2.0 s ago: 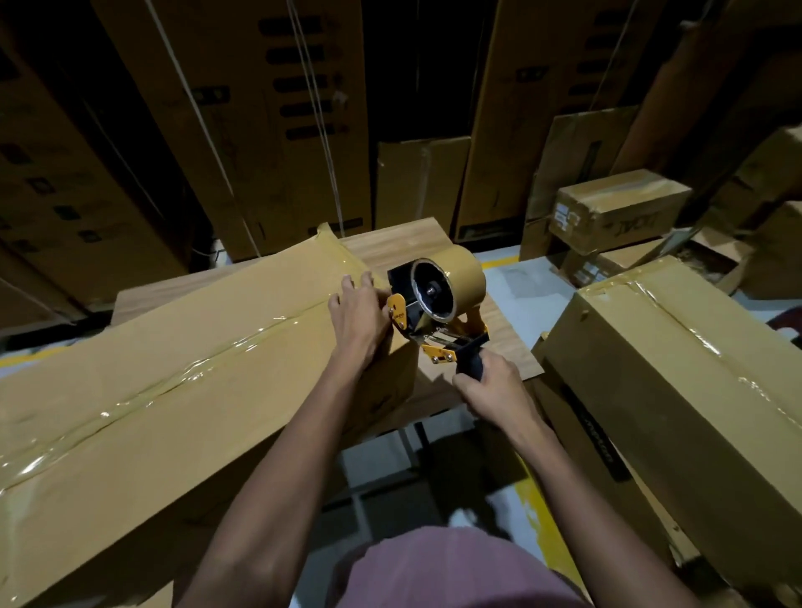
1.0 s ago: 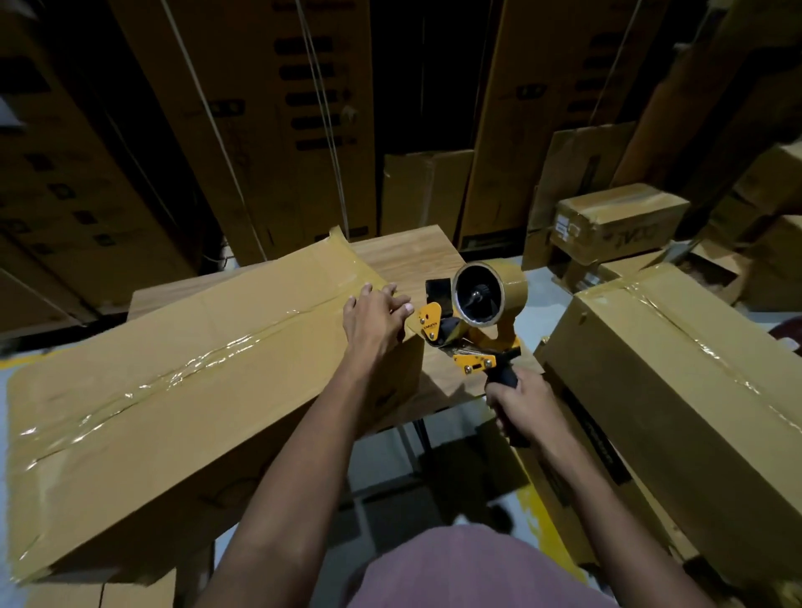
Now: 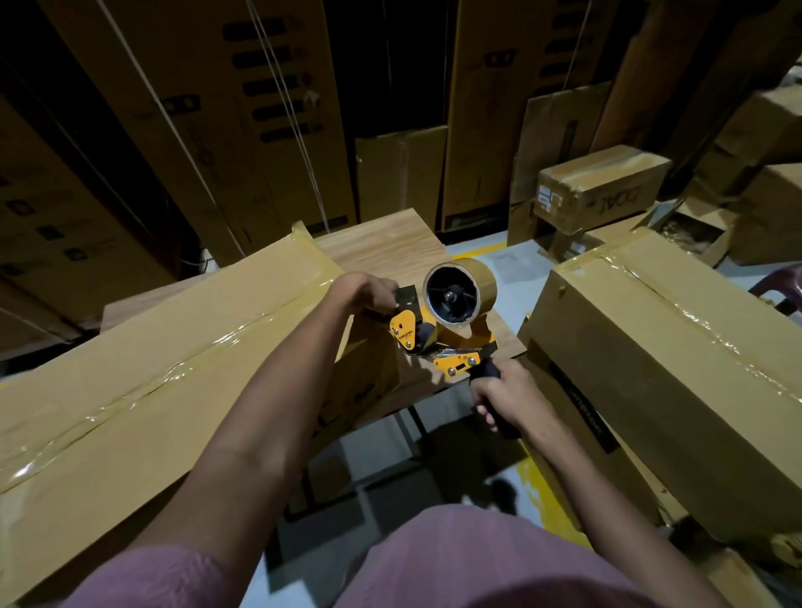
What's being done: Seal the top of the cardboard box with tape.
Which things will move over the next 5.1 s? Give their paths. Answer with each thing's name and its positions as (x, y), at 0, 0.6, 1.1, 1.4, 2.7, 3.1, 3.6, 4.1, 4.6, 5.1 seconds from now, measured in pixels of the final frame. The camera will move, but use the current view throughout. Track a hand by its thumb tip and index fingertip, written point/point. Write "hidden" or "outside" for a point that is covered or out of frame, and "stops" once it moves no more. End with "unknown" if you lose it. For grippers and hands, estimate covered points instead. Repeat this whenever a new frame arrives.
taped boAt cardboard box: (182, 389) (182, 389) (182, 389) (182, 389) (182, 389) (182, 389) (193, 393) (196, 387) (201, 394) (201, 394)
yellow and black tape dispenser: (449, 328) (444, 334) (441, 333) (441, 333) (443, 323) (448, 312) stops
left hand: (386, 314)/(390, 309) (388, 316)/(389, 315) (375, 314)/(391, 311) (388, 313)/(389, 283) (379, 272)/(365, 257) (346, 287)/(347, 284) (346, 276)/(335, 278) (341, 277)/(333, 274) (343, 281)/(307, 248) (343, 288)/(296, 243)
right hand: (479, 395)/(478, 395) (475, 395)/(473, 398) (470, 395)/(467, 401) (468, 394)/(465, 399) (432, 353)/(439, 349) (402, 297)/(397, 279) (393, 327)/(381, 304) (383, 296)/(376, 281) (336, 246)/(319, 261) (307, 226)/(301, 251)

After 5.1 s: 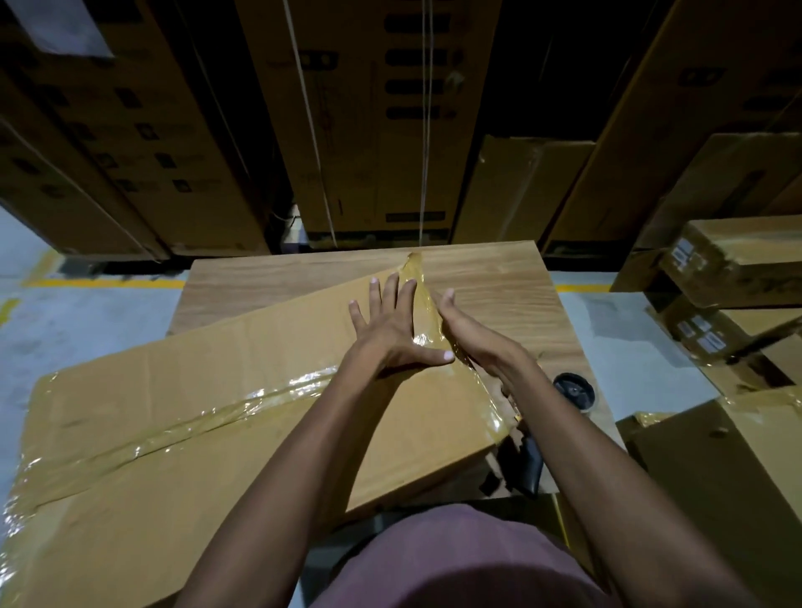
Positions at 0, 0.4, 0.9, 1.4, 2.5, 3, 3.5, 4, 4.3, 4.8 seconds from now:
left hand: (451, 358)/(409, 279) (452, 358)/(410, 275) (453, 355)/(411, 276) (452, 354)/(390, 275) (424, 328)/(406, 289) (427, 331)/(409, 295) (425, 338)/(408, 300) (433, 356)/(408, 323) (424, 389)/(398, 355) (422, 411)/(402, 374)
right hand: (436, 278)/(412, 292) (421, 260)/(417, 269) (419, 237)/(398, 254) (396, 255)/(391, 273) (434, 311)/(423, 326) (462, 356)/(464, 382) (507, 423)/(495, 389) (510, 407)/(514, 446) (515, 426)/(518, 439) (520, 434)/(507, 442)

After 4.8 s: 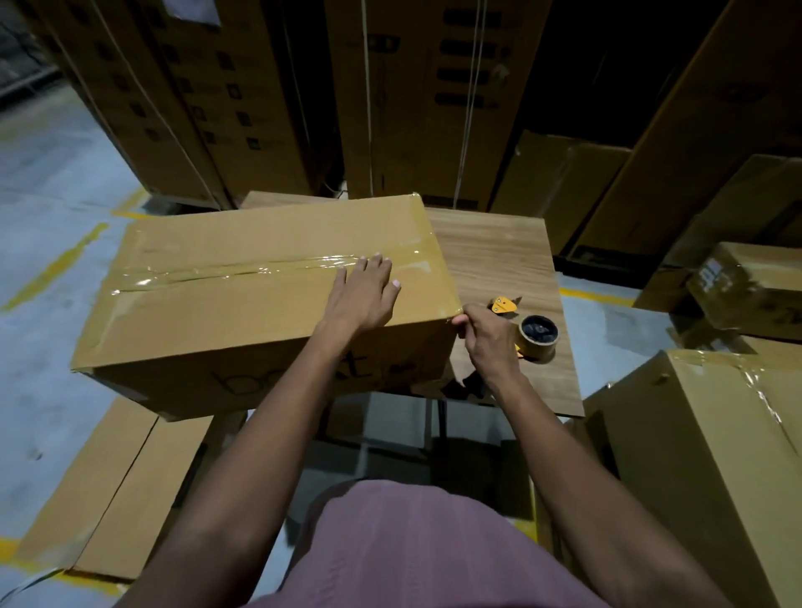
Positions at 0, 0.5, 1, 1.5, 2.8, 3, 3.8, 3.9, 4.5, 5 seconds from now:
taped boAt cardboard box: (276, 288) (284, 286) (310, 267) (308, 265) (294, 235) (292, 233) (293, 239) (292, 239) (318, 277) (324, 281)
left hand: (393, 279)/(385, 258) (366, 284)/(368, 260) (274, 263)/(275, 242) (224, 269)/(227, 245) (217, 325)/(196, 297) (214, 333)/(192, 296) (159, 240)/(140, 218) (152, 232)/(131, 212) (158, 279)/(162, 288) (218, 259)/(240, 255)
right hand: (469, 320)/(457, 323) (451, 309)/(456, 308) (372, 307)/(408, 274) (329, 270)/(376, 257) (218, 300)/(272, 262) (219, 299)/(269, 262) (221, 298)/(265, 267) (221, 300)/(273, 273) (346, 307)/(376, 306) (358, 314)/(386, 313)

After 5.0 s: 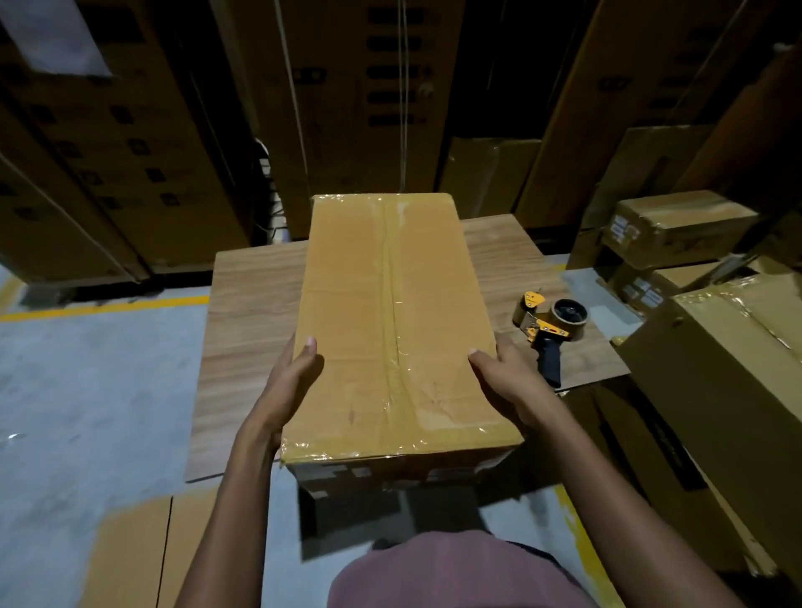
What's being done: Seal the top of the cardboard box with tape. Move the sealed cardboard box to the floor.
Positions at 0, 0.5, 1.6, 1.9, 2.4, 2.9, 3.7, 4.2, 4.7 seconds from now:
taped boAt cardboard box: (392, 326) (530, 341) outside outside outside outside outside outside outside
left hand: (319, 337)/(324, 325) (450, 341)/(417, 308) outside outside (769, 307)/(697, 282) (729, 219)/(657, 222) (747, 194)/(710, 190) outside/(730, 219) (705, 333)/(693, 321)
right hand: (473, 348)/(485, 338) (572, 275)/(590, 306) outside outside outside outside outside outside outside/(795, 320)

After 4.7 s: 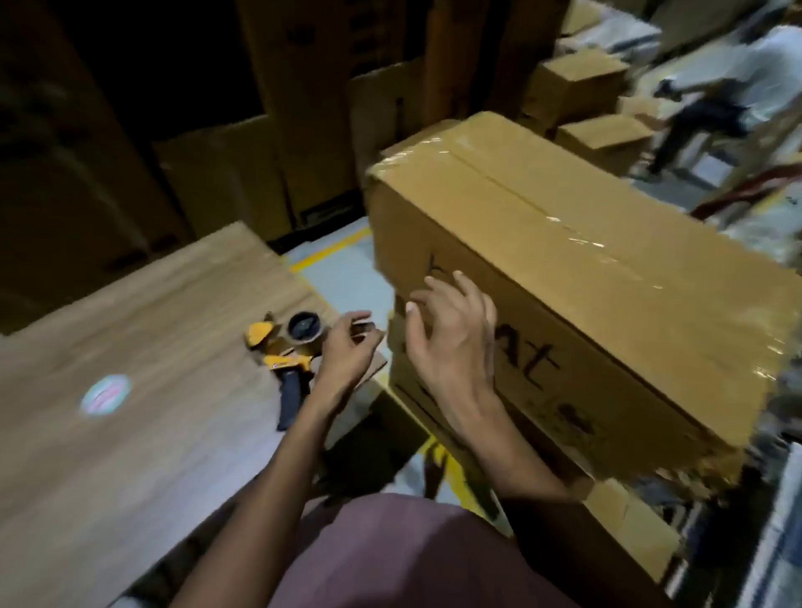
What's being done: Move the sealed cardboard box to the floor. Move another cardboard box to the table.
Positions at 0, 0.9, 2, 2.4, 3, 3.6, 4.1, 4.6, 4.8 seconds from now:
left hand: (381, 328)/(373, 316) outside outside outside outside outside unknown
right hand: (417, 309)/(418, 303) outside outside outside outside outside outside unknown

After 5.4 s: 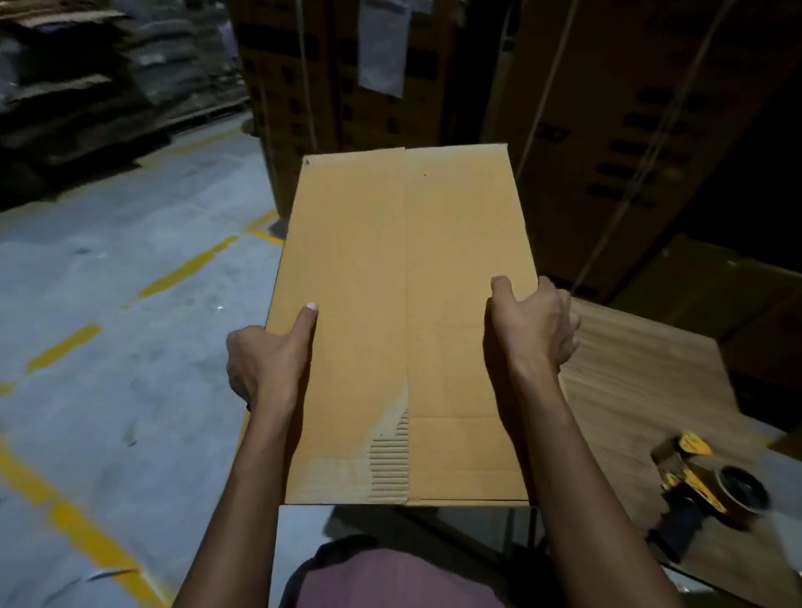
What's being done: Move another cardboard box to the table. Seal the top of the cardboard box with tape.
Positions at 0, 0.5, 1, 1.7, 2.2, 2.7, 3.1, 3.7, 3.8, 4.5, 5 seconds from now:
yellow and black tape dispenser: (702, 489) (702, 489) (702, 489) (724, 439) (745, 390) (664, 337) (678, 332) (592, 294) (574, 288) (530, 275) (523, 256)
cardboard box with scuffed flaps: (406, 320) (500, 333) (514, 317) (517, 330) (517, 330) (526, 320) (520, 313) (510, 317) (498, 310) stops
left hand: (305, 304)/(283, 355) (449, 305)/(411, 306) (540, 362)/(549, 337) (705, 437)/(703, 408) (645, 342)/(643, 349) (517, 306)/(502, 301) (477, 284)/(468, 278) (483, 311)/(472, 308) (484, 272)/(476, 303) (485, 263)/(486, 269) (476, 258)/(486, 248)
right hand: (507, 275)/(541, 281) (562, 315)/(592, 326) (635, 342)/(635, 342) unknown

